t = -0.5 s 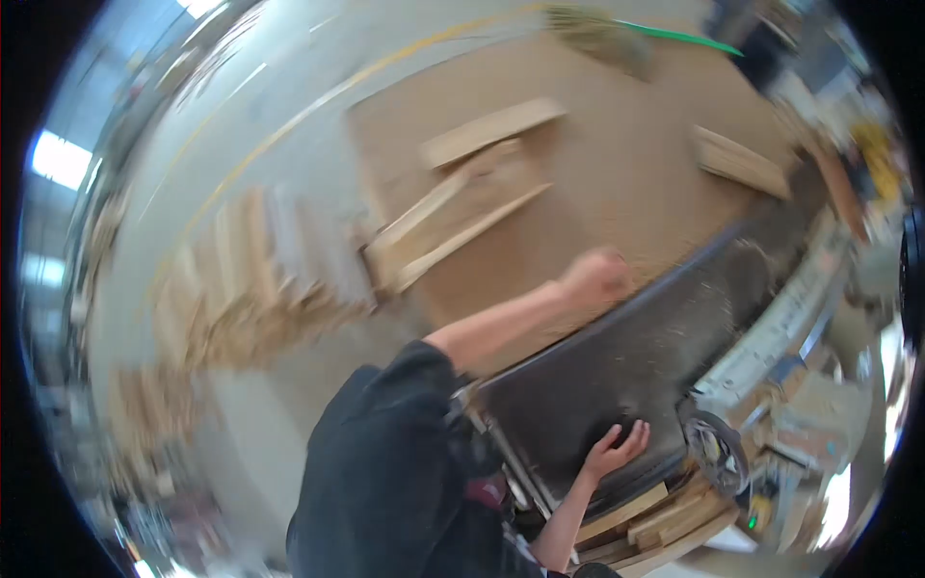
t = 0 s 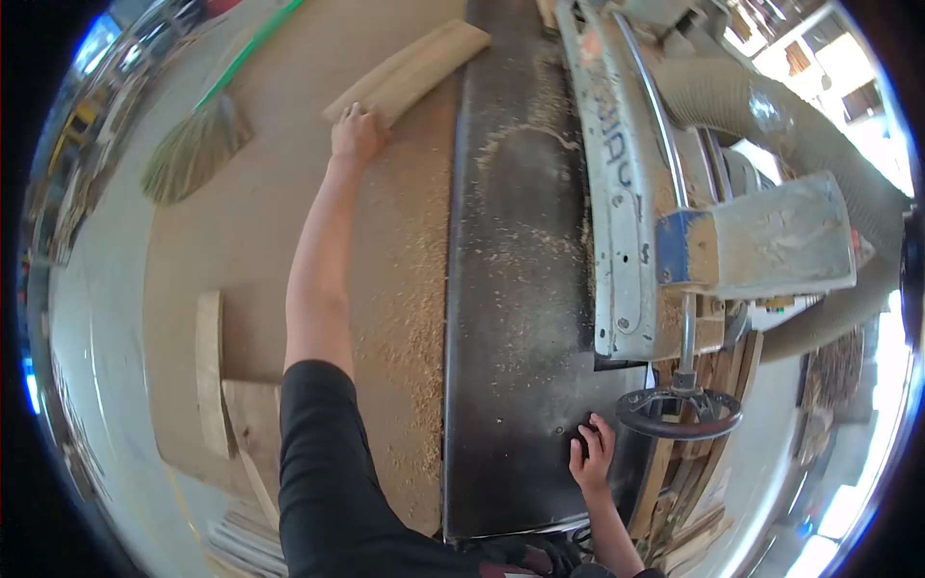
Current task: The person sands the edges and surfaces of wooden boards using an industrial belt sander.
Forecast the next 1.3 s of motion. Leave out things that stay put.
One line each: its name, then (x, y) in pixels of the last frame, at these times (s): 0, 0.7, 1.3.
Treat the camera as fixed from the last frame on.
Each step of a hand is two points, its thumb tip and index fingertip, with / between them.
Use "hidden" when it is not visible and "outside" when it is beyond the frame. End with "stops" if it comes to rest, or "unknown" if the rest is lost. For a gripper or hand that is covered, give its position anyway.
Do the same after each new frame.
stack of light wooden boards: (409, 75) (520, 476) (640, 528)
left hand: (385, 133)/(373, 111) (500, 454)/(481, 454) (539, 508)/(519, 484)
right hand: (574, 440)/(583, 429) (584, 452)/(587, 446) (582, 542)/(567, 539)

